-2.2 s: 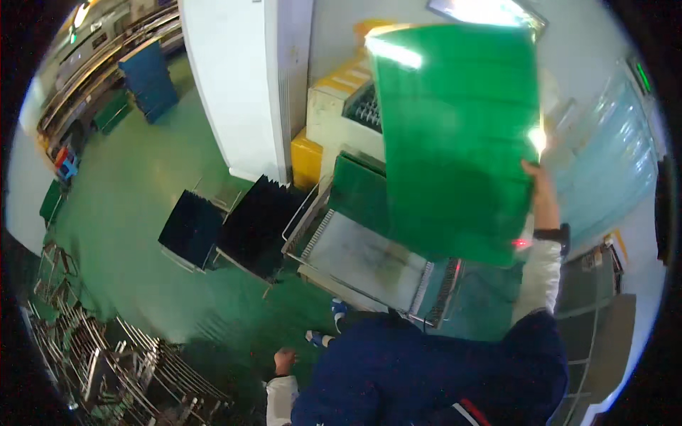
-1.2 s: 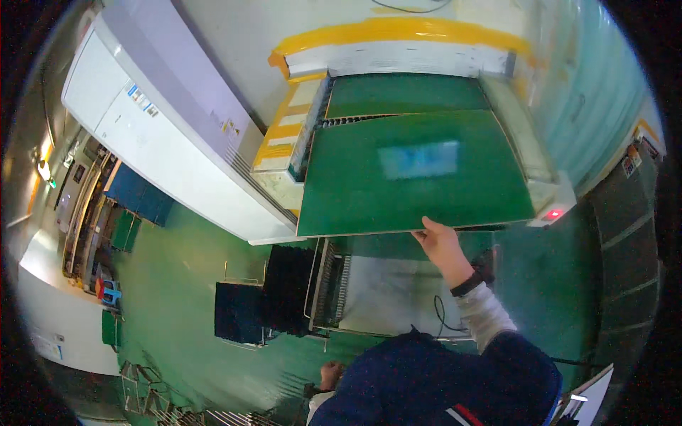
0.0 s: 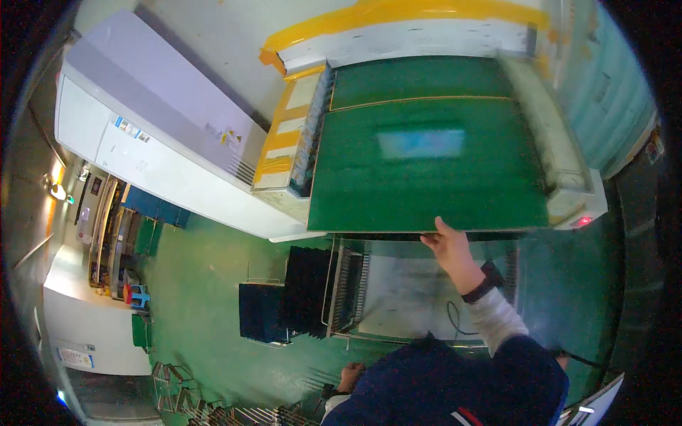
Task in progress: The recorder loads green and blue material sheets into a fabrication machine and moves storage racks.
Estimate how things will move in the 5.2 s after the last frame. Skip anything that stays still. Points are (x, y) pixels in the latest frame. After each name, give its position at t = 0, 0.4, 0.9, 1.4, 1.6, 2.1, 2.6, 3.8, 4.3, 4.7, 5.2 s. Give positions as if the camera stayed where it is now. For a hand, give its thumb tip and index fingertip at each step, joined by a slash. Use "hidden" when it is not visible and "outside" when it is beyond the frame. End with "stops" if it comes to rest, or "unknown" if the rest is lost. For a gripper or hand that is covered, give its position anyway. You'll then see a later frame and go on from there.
large glossy green sheet: (426, 162) (424, 160) (421, 157) (419, 151) (420, 151) (402, 142) stops
large glossy green sheet: hidden hidden hidden hidden hidden hidden (416, 251) (401, 248) (397, 251) (412, 178) (410, 199)
left hand: (363, 365)/(362, 366) (364, 362)/(364, 362) (365, 350)/(364, 350) (365, 343)/(365, 344) (366, 342)/(365, 343) (366, 353)/(363, 353) (367, 355)/(365, 354) (372, 328)/(373, 326) (382, 328)/(381, 324) (393, 330)/(393, 328) (384, 340)/(386, 335)
right hand: (441, 219)/(437, 222) (441, 220)/(440, 219) (439, 213)/(437, 215) (439, 206)/(436, 208) (441, 205)/(436, 209) (423, 238)/(426, 230) (436, 259)/(433, 245) (443, 240)/(449, 236) (455, 234)/(461, 224) (534, 222)/(536, 209) (493, 302)/(496, 283)

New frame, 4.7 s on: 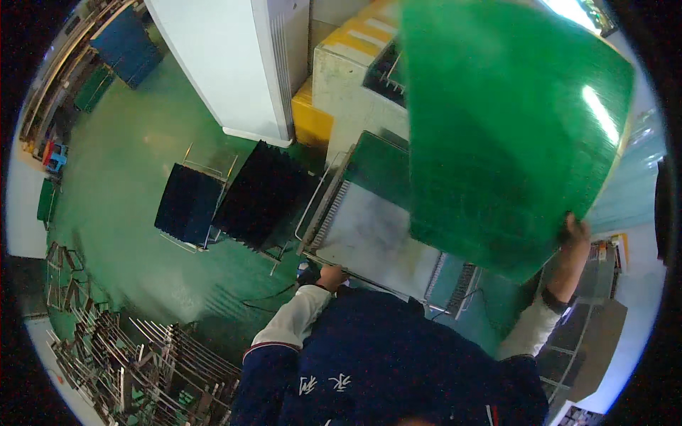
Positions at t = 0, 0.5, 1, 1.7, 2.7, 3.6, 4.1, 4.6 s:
large glossy green sheet: (511, 138) (493, 150) (458, 190) (464, 189) (467, 175) (471, 167) (473, 164) (471, 161)
left hand: (343, 269)/(342, 267) (341, 275)/(342, 271) (299, 256)/(296, 263) (298, 268)/(297, 248) (284, 257)/(288, 267) (295, 261)/(292, 271) (295, 261)/(291, 268) outside
right hand: (570, 212)/(568, 207) (519, 256)/(517, 245) (463, 264)/(460, 258) (451, 245)/(449, 240) (447, 225)/(443, 220) (456, 217)/(451, 216) (458, 210)/(452, 208) (460, 203)/(455, 203)

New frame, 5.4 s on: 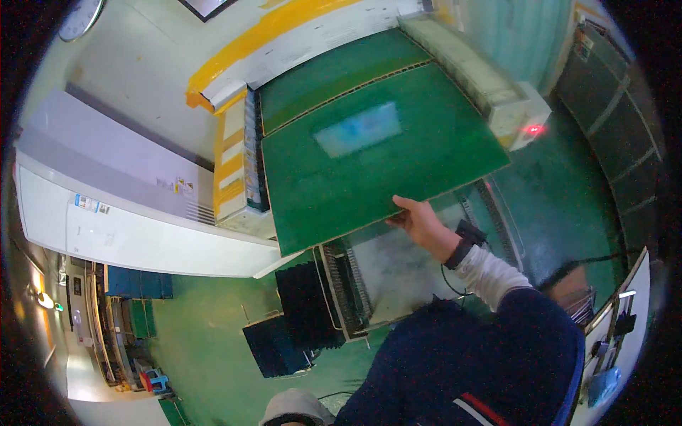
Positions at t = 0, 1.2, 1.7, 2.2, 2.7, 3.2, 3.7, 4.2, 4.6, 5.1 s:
large glossy green sheet: (378, 154) (375, 143) (372, 140) (370, 136) (347, 94) stops
large glossy green sheet: hidden hidden hidden hidden hidden (393, 214) (391, 218) (388, 218) (365, 214) (395, 148)
right hand: (397, 199)/(396, 197) (393, 185)/(389, 188) (390, 178)/(388, 181) (390, 182)/(387, 188) (392, 197)/(391, 193) (393, 200)/(391, 198) (405, 205)/(405, 199) (404, 204)/(405, 198) (411, 172)/(407, 157) (500, 187)/(492, 164)

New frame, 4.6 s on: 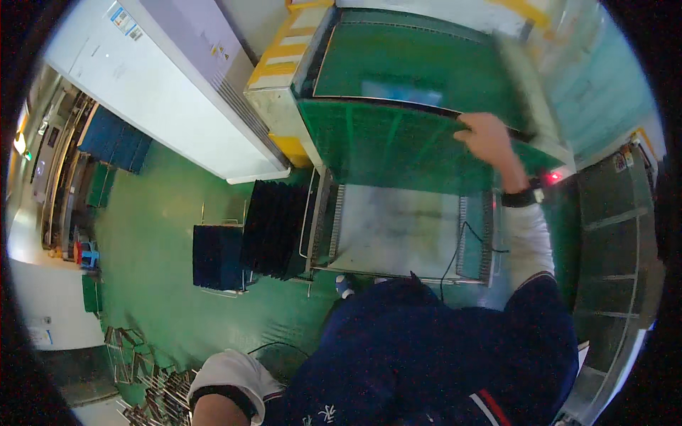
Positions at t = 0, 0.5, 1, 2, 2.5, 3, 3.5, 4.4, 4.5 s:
large glossy green sheet: (405, 147) (470, 104) (430, 184) (427, 171) (433, 162) (432, 154) (432, 148) (433, 134) (432, 134)
right hand: (463, 135)/(465, 123) (535, 183)/(534, 165) (465, 249)/(467, 239) (437, 232)/(429, 233) (439, 222)/(431, 221) (436, 214)/(429, 215) (434, 207)/(427, 208) (435, 193)/(430, 195) (436, 193)/(430, 194)

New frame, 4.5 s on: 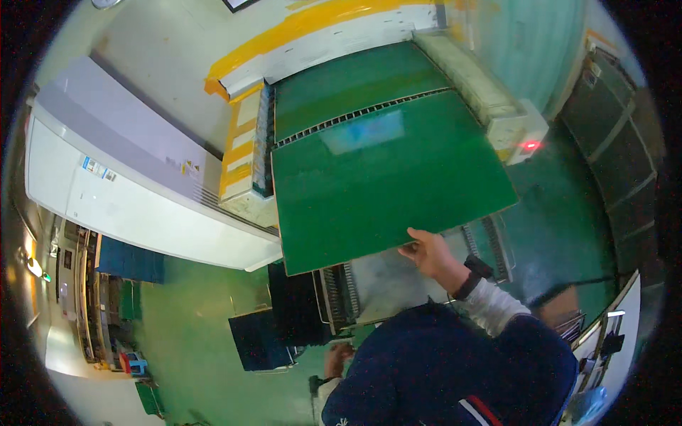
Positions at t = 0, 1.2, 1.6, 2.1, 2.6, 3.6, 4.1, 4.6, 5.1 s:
large glossy green sheet: (389, 179) (348, 180) (346, 174) (337, 171) (328, 180) (342, 146) (347, 141) (350, 137) (370, 126)
left hand: (345, 343)/(347, 344) outside outside outside unknown
right hand: (414, 230)/(410, 232) (415, 205)/(412, 207) (413, 202)/(410, 205) (410, 198)/(407, 202) (404, 188)/(403, 194) (399, 181)/(401, 184) (399, 178)/(402, 183) (395, 171)/(395, 176) (392, 167)/(392, 173)

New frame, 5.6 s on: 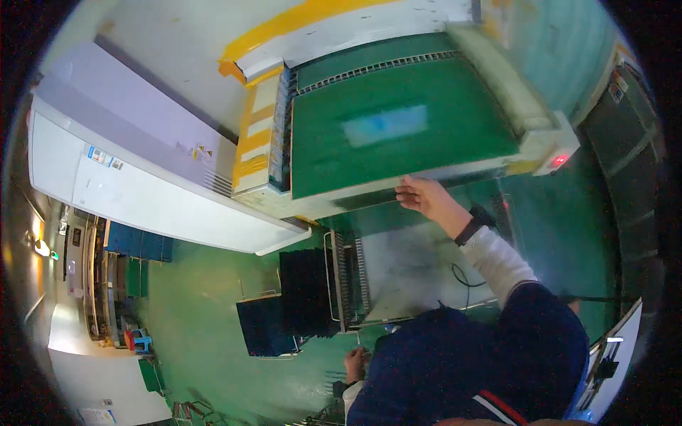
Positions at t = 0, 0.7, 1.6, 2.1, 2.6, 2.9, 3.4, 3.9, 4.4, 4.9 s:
right hand: (410, 177)/(405, 184) (410, 206)/(415, 199) (413, 201)/(416, 196) (417, 198)/(419, 194) stops

